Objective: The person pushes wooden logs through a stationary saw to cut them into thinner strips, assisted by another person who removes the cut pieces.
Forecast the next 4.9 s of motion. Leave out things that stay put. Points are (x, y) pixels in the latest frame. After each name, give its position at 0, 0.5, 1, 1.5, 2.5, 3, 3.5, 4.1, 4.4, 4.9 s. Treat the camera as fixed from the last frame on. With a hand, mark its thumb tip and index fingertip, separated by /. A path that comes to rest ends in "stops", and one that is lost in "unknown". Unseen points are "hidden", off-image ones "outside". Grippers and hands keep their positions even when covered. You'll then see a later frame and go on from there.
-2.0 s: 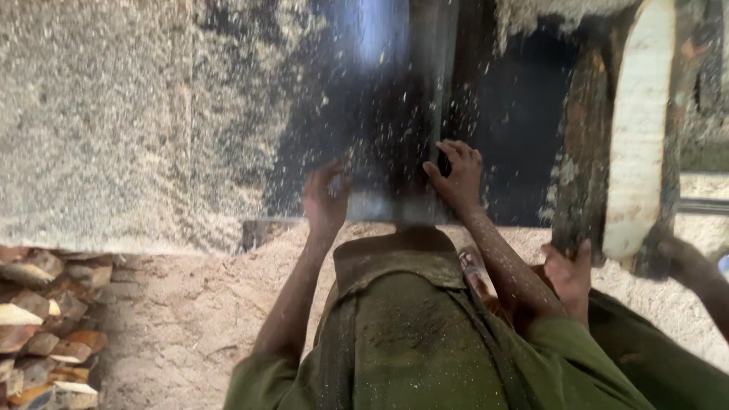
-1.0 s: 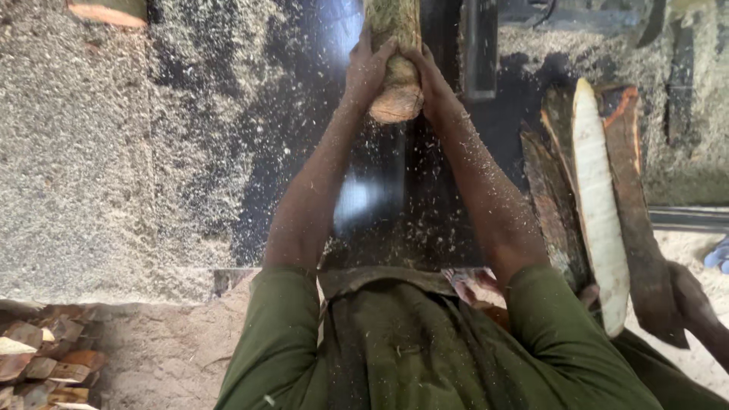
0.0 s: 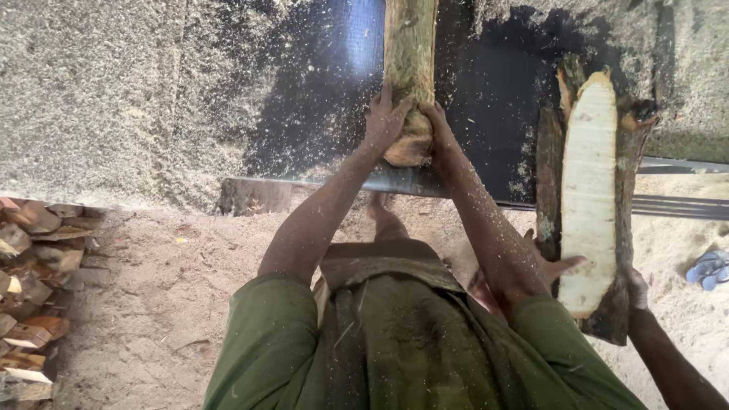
curved bark-covered log: (409, 74) (404, 130) (401, 130) hidden hidden hidden outside outside outside (447, 68)
pale wood slab with flared ends: hidden (436, 132) (464, 148) (453, 131) (626, 113) stops
left hand: (416, 90)/(390, 67) (432, 240)/(413, 195) (453, 256)/(444, 225) (402, 27)/(370, 3) (303, 285)/(290, 289) (307, 245)/(293, 240) (350, 153)/(338, 139) outside (437, 8)/outside (428, 111)/(427, 101)
right hand: (416, 87)/(411, 86) (430, 207)/(421, 192) (465, 223)/(480, 207) (452, 242)/(489, 217) (453, 175)/(483, 144) (438, 165)/(465, 147) (449, 104)/(481, 76) outside outside (423, 110)/(477, 68)

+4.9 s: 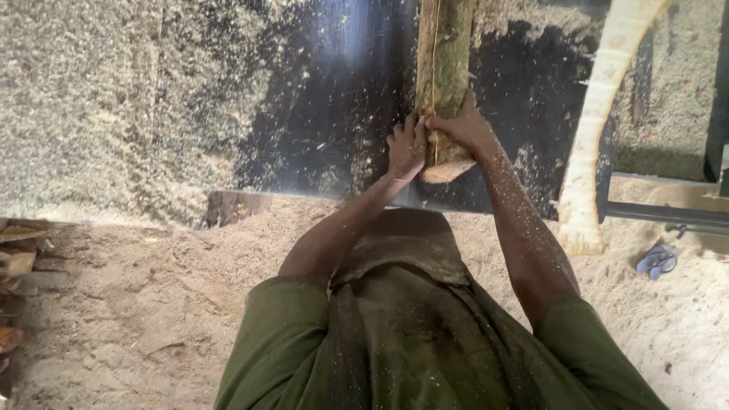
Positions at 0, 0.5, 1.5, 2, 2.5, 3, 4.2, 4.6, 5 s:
curved bark-covered log: (447, 82) (465, 183) (543, 200) stops
curved bark-backed wood slab: hidden hidden (514, 139) (488, 177) (552, 212) (592, 161) stops
greenish log with orange end: hidden hidden hidden hidden hidden hidden outside outside (424, 22)
left hand: (423, 121)/(420, 110) (466, 219)/(441, 187) (293, 284)/(275, 286) (295, 280)/(283, 278) (297, 271)/(284, 268) (290, 283)/(275, 282) (441, 24)/outside (440, 22)/outside (436, 53)/(388, 10)
right hand: (420, 123)/(472, 80) (462, 287)/(496, 236) (453, 223)/(479, 189) (448, 208)/(500, 181) (538, 200)/(571, 166) (574, 173)/(601, 141) outside outside outside

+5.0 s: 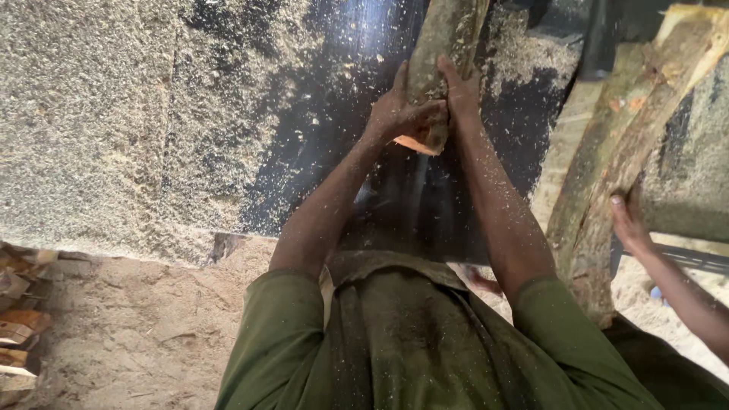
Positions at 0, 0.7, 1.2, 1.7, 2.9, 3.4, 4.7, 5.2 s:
greenish log with orange end: (442, 71) (418, 171) (386, 208) (350, 92) hidden hidden (423, 120) (417, 166)
left hand: (452, 102)/(406, 49) (416, 226)/(375, 170) (363, 279)/(366, 257) (404, 65)/(377, 37) (303, 300)/(292, 296) (298, 281)/(285, 274) (415, 117)/(421, 98) (408, 170)/(405, 146)
right hand: (435, 32)/(446, 38) (411, 196)/(418, 176) (382, 267)/(413, 223) (391, 86)/(447, 40) (456, 179)/(479, 157) (416, 240)/(431, 216) (420, 115)/(448, 101) (414, 188)/(438, 164)

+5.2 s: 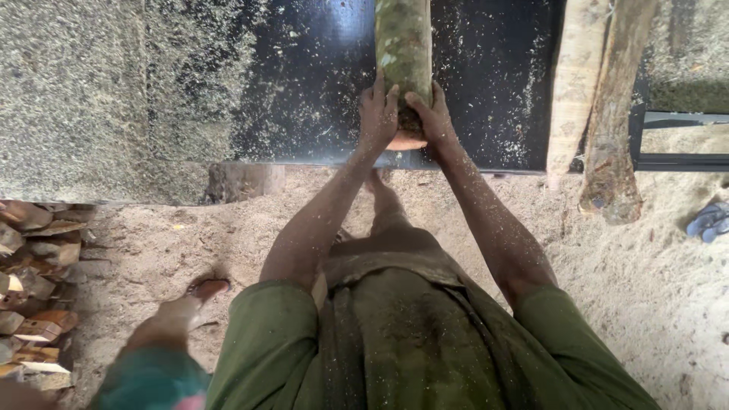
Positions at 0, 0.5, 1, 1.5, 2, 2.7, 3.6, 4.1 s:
greenish log with orange end: (404, 71) (394, 121) (394, 96) hidden hidden hidden outside (442, 50)
thin pale strip with orange edge: hidden (426, 114) (459, 104) (440, 190) (522, 154) (592, 83) stops
left hand: (397, 83)/(391, 58) (418, 213)/(402, 178) (429, 186)/(428, 152) (446, 172)/(425, 171) (555, 77)/(556, 56) (301, 231)/(291, 225) outside (432, 125)/(419, 105)
right hand: (401, 80)/(427, 67) (420, 201)/(435, 175) (447, 198)/(478, 177) (466, 299)/(494, 274) (499, 264)/(549, 245) (483, 154)/(524, 118) outside (423, 104)/(471, 82)

